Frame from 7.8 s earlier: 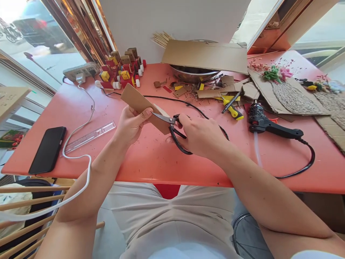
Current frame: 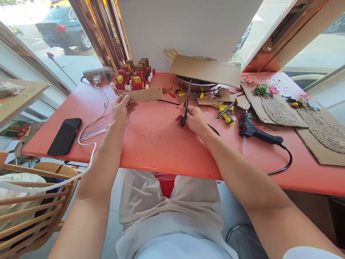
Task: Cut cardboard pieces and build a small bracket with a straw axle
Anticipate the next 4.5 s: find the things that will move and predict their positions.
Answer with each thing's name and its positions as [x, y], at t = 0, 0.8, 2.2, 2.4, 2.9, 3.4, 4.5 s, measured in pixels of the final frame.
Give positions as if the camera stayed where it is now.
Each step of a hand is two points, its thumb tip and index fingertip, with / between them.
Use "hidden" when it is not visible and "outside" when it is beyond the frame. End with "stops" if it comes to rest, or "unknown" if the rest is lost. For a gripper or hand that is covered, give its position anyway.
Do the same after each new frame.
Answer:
brown cardboard strip: [143, 95] [150, 114] [157, 129] stops
black-handled scissors: [187, 104] [200, 135] [197, 129] stops
clear plastic ruler: [96, 132] [96, 132] [113, 122] [114, 119] [172, 128] [176, 123] [168, 136]
left hand: [132, 91]/[126, 96] [141, 117]/[133, 115] [114, 125]/[117, 122] [114, 118]/[118, 116] [160, 134]/[173, 130] [169, 152]/[175, 148] [156, 159]/[154, 141]
right hand: [171, 102]/[180, 115] [201, 135]/[200, 136] [202, 131]/[196, 132] [195, 133]/[192, 138] [191, 124]/[183, 143] [194, 129]/[192, 133] [184, 143]/[178, 138]

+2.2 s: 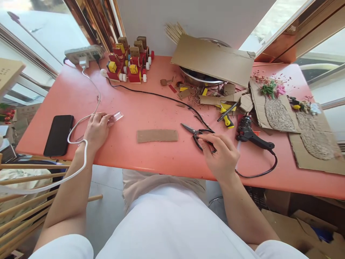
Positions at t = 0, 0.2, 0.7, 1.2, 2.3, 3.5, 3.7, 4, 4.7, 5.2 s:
clear plastic ruler: [109, 120] [110, 117] [172, 142] [176, 129] [167, 139] [165, 138] stops
left hand: [110, 121]/[113, 117] [110, 114]/[114, 111] [159, 142]/[172, 136] [167, 153]/[173, 149] [154, 157]/[153, 141] [152, 157]/[150, 139] [153, 157]/[147, 136] stops
right hand: [201, 137]/[195, 139] [194, 139]/[191, 144] [192, 137]/[181, 148] [193, 134]/[191, 135] [182, 143]/[177, 137] [186, 142]/[177, 136] [184, 142]/[177, 136] [183, 143]/[176, 136] [175, 145]/[174, 138] [177, 144]/[172, 138]

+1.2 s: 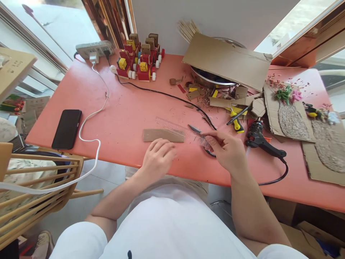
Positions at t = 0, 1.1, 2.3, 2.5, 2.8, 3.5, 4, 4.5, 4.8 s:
clear plastic ruler: [184, 129] [172, 139] [171, 138] [171, 139] [171, 139] [170, 139] stops
left hand: [172, 154]/[179, 150] [158, 157]/[158, 140] [157, 156]/[156, 138] [157, 157]/[153, 135] stops
right hand: [201, 136]/[198, 137] [188, 144]/[183, 138] [191, 144]/[183, 136] [190, 144]/[183, 137] [189, 144]/[181, 137] [181, 145]/[180, 138] [182, 144]/[178, 139] stops

